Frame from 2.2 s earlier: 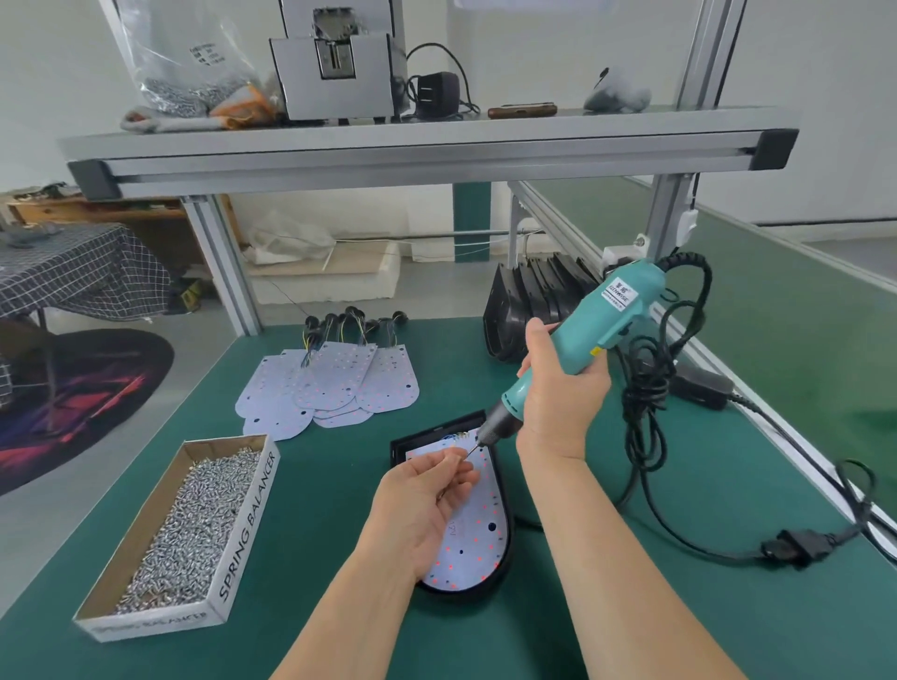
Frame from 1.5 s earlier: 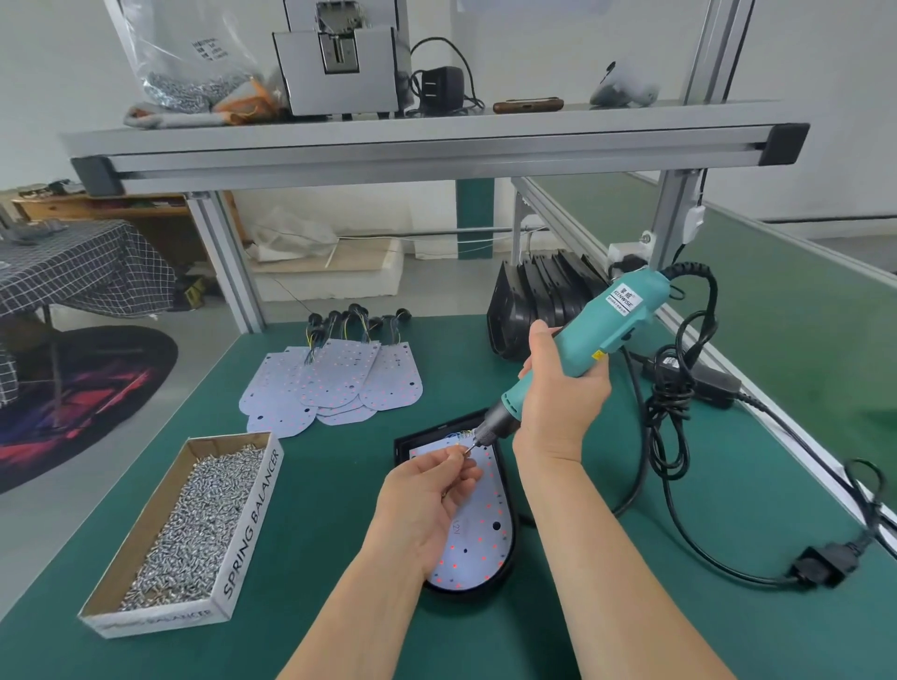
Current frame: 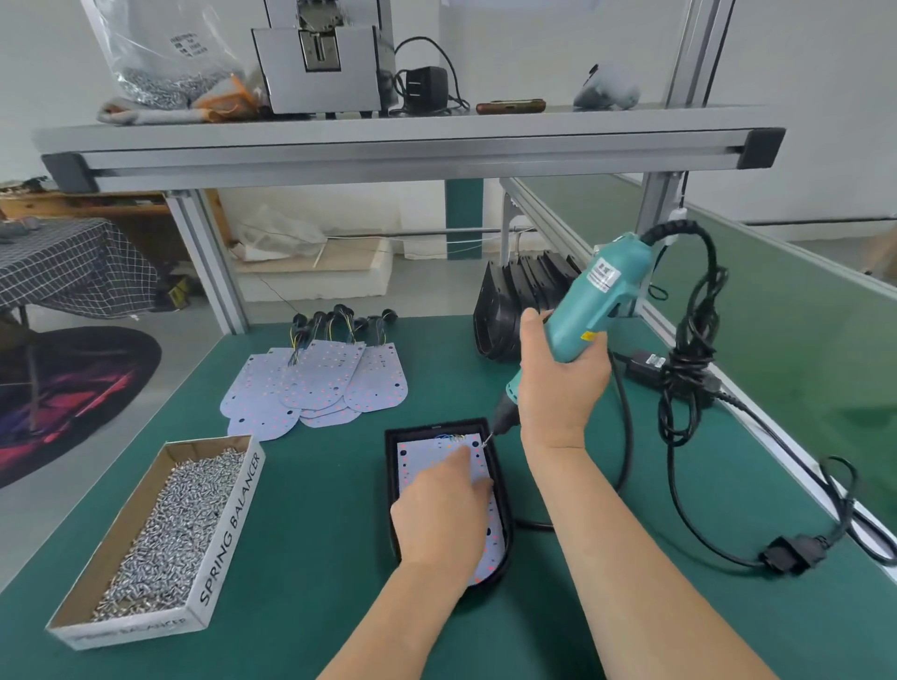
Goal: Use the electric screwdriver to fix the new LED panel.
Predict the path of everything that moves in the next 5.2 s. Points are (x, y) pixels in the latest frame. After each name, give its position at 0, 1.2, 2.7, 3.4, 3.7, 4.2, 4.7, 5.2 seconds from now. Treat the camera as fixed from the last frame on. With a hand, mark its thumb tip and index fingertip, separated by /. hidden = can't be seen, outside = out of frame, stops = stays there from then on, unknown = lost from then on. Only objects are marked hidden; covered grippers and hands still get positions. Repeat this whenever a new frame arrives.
teal electric screwdriver: (575, 325) (526, 336) (645, 392) (648, 397) (648, 393) (650, 388) (626, 385) (634, 371)
left hand: (475, 466)/(466, 450) (477, 468)/(471, 469) (461, 492)/(473, 479) (453, 482)/(465, 458) (453, 488)/(460, 474) (457, 484)/(465, 477) (456, 494)/(465, 491) (439, 501)/(449, 490)
right hand: (533, 309)/(546, 324) (488, 336)/(510, 357) (621, 342)/(618, 370) (635, 345)/(633, 362) (633, 344)/(630, 360) (628, 337)/(631, 359) (601, 340)/(606, 366) (606, 327)/(615, 348)

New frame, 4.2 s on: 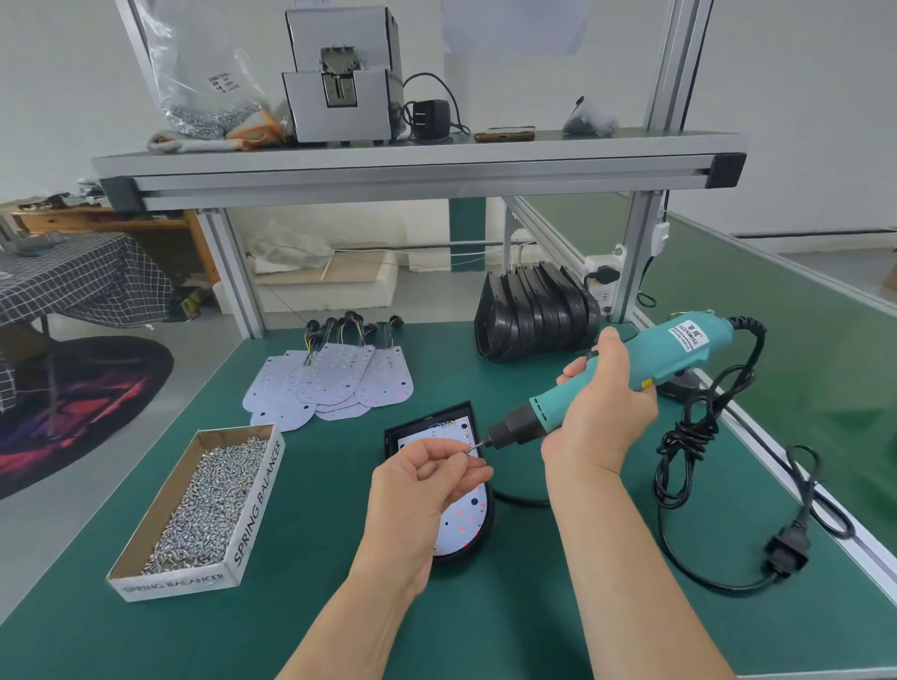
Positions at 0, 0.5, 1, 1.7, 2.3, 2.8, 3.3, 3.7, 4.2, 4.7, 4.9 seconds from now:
teal electric screwdriver: (621, 374) (600, 372) (606, 360) (515, 383) (502, 389) (485, 389) (471, 386) (465, 388) (492, 340) (594, 380) (597, 385)
left hand: (457, 460)/(464, 453) (456, 469)/(464, 465) (442, 476)/(450, 467) (447, 524)/(453, 459) (443, 522)/(440, 488) (443, 520)/(434, 493) (442, 521)/(428, 500) (442, 524)/(429, 501) (441, 526)/(438, 506) (427, 483)/(442, 454) (433, 483)/(449, 466)
right hand: (601, 331)/(605, 350) (579, 334)/(584, 356) (583, 323)/(591, 340) (480, 361)/(491, 395) (464, 370)/(479, 402) (447, 373)/(470, 406) (432, 376)/(463, 406) (426, 381)/(451, 409) (448, 325)/(463, 359) (575, 347)/(584, 362) (578, 354)/(590, 369)

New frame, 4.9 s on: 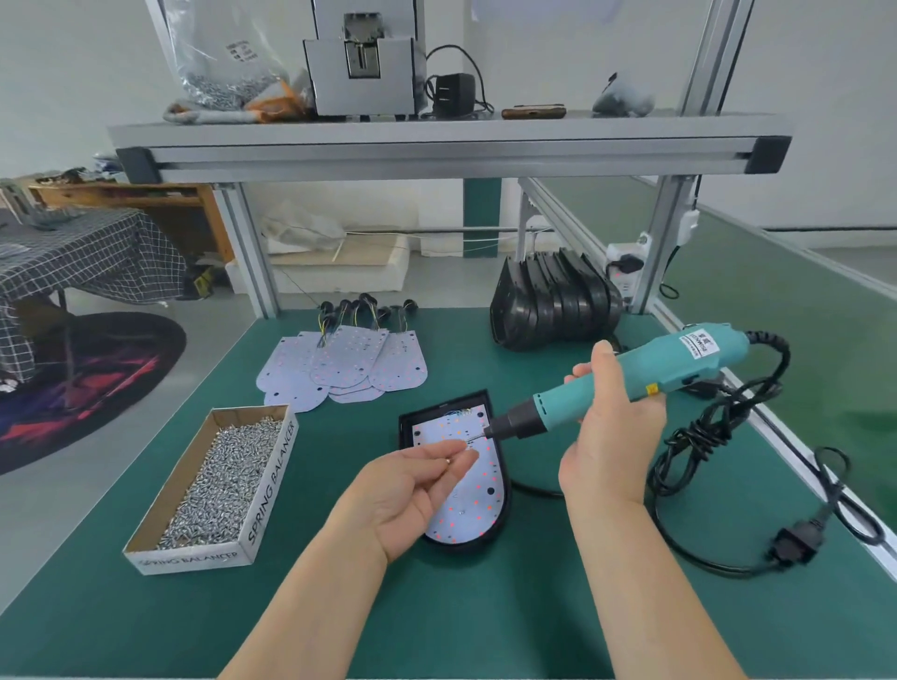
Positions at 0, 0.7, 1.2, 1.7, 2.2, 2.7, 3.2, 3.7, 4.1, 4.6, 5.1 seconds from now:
teal electric screwdriver: (624, 377) (615, 372) (617, 373) (600, 339) (516, 304) (508, 313) (490, 310) (502, 317) (694, 324) (726, 433) (745, 446)
assembled black lamp with white LED panel: (457, 470) (457, 470) (457, 470) (456, 474) (499, 485) (498, 485) (497, 484) (496, 484) (498, 484) (491, 472) (490, 466)
left hand: (448, 470)/(465, 454) (455, 463)/(465, 454) (462, 455)/(466, 442) (441, 453)/(395, 452) (478, 460)/(472, 453) (478, 457)/(474, 450) (478, 458)/(472, 450) (478, 458)/(474, 449) (479, 461)/(472, 450) (467, 455)/(465, 447) (464, 451)/(463, 446)
right hand: (605, 345)/(617, 360) (587, 344)/(598, 359) (593, 346)/(605, 355) (577, 314)/(591, 326) (495, 296)/(509, 312) (485, 309)/(499, 325) (465, 311)/(487, 329) (474, 312)/(492, 329) (664, 299)/(681, 315) (695, 415)/(729, 425) (640, 408)/(656, 404)

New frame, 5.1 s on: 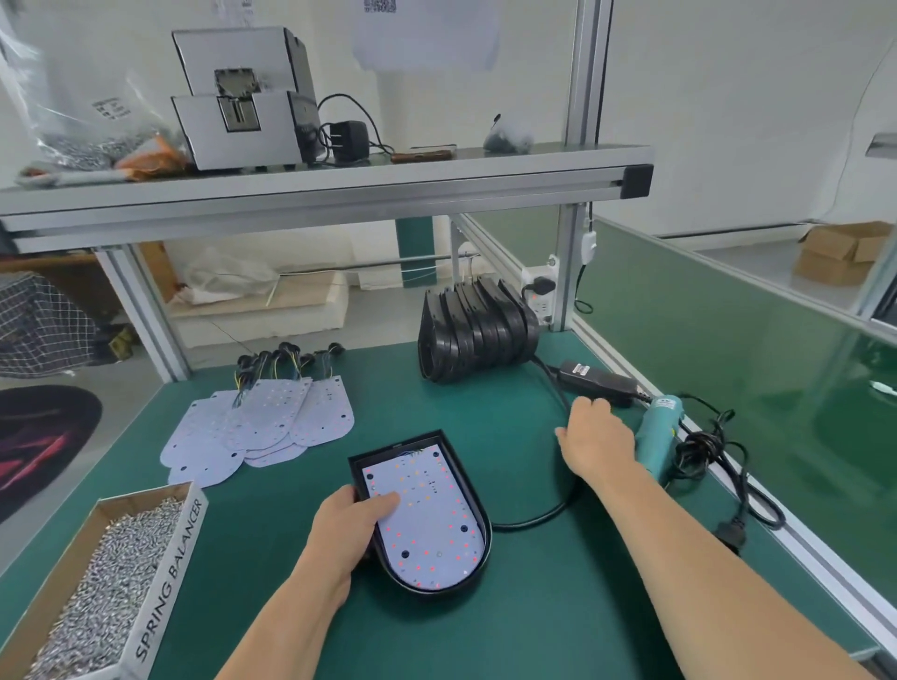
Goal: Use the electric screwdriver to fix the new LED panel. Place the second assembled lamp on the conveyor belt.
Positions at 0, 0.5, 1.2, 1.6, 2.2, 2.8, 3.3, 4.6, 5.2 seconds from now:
assembled black lamp with white LED panel: (423, 512) (422, 505) (428, 511) (412, 518) (431, 489) (662, 386) hidden outside outside
left hand: (392, 501)/(392, 496) (390, 495)/(389, 493) (397, 496)/(396, 490) (381, 497)/(397, 486) (354, 453)/(405, 470) (390, 514)/(411, 499) unknown
right hand: (564, 426)/(579, 420) (591, 411)/(600, 411) (468, 448)/(466, 463) (442, 497)/(432, 491) (465, 485)/(448, 455) (706, 401)/(694, 360) unknown

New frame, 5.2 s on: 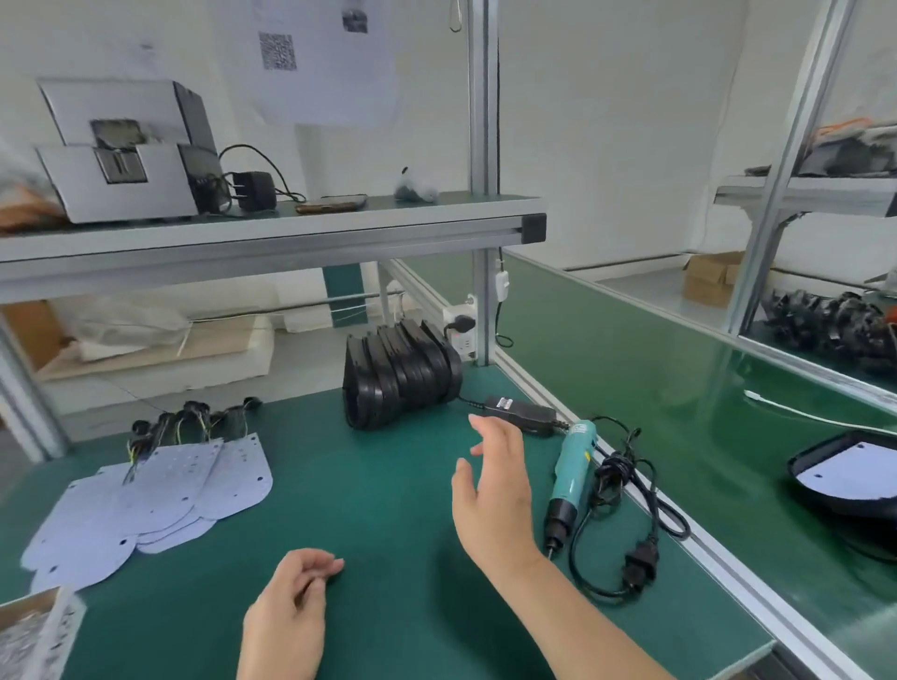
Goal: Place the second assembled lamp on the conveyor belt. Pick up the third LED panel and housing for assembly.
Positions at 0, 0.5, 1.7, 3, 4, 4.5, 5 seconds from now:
empty black lamp housing: (362, 383) (362, 383) (358, 379) (333, 538) (323, 548) (332, 600) (332, 600)
white LED panel with black cable: (165, 485) (165, 485) (165, 485) (174, 487) (186, 464) (173, 207) (172, 350)
left hand: (316, 585)/(334, 566) (312, 589)/(335, 568) (361, 373)/(360, 387) (222, 459)/(154, 441) (198, 446)/(126, 463) (143, 168)/(116, 80) (87, 321)/(123, 284)
right hand: (465, 462)/(469, 419) (360, 505)/(354, 467) (378, 495)/(359, 496) (368, 498)/(376, 462) (363, 503)/(370, 470) (323, 532)/(371, 447) (303, 455)/(282, 466)

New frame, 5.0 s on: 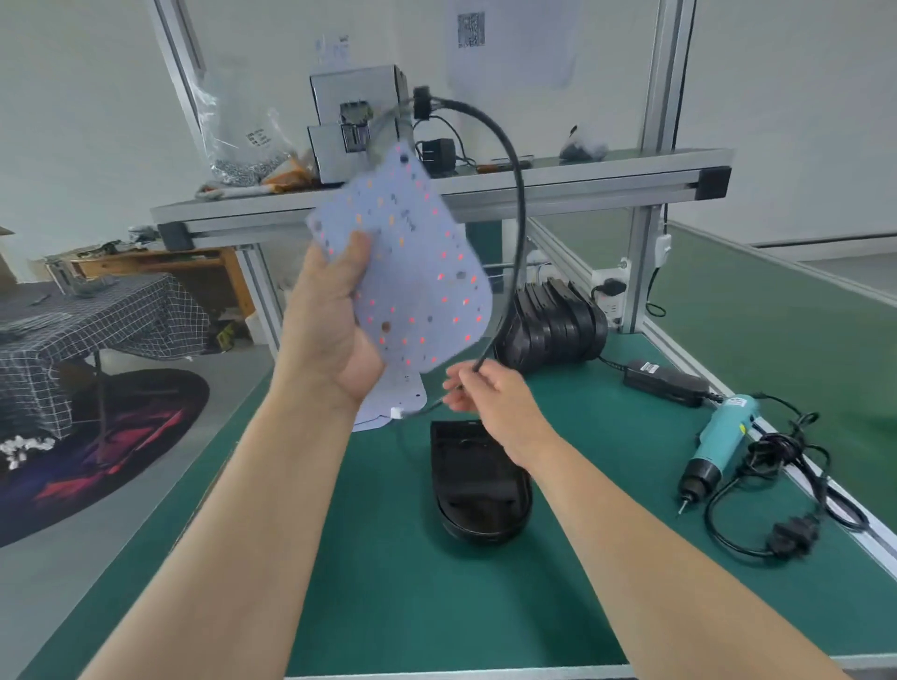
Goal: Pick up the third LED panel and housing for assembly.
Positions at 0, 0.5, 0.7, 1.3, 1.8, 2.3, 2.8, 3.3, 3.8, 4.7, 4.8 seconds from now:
empty black lamp housing: (479, 478) (479, 478) (479, 478) (489, 448) (470, 415) (460, 424) (499, 474) (470, 449) (486, 448) (485, 459) (485, 461)
white LED panel with black cable: (406, 264) (412, 441) (438, 462) (442, 464) (422, 422) (401, 436) (434, 487) (415, 478) (432, 479) (438, 475) (439, 477)
left hand: (367, 236)/(377, 217) (399, 427)/(417, 423) (427, 444)/(445, 445) (424, 424)/(441, 418) (393, 386)/(424, 386) (378, 392)/(409, 389) (422, 438)/(441, 431) (391, 425)/(414, 412) (413, 427)/(434, 421) (433, 430)/(449, 430) (434, 429)/(449, 430)
right hand: (466, 372)/(449, 378) (536, 304)/(524, 323) (536, 319)/(524, 338) (552, 265)/(537, 277) (483, 316)/(488, 343) (540, 406)/(513, 399) (489, 250)/(481, 284) (504, 307)/(470, 325) (460, 336)/(462, 339) (489, 397)/(498, 402) (493, 396)/(495, 402)

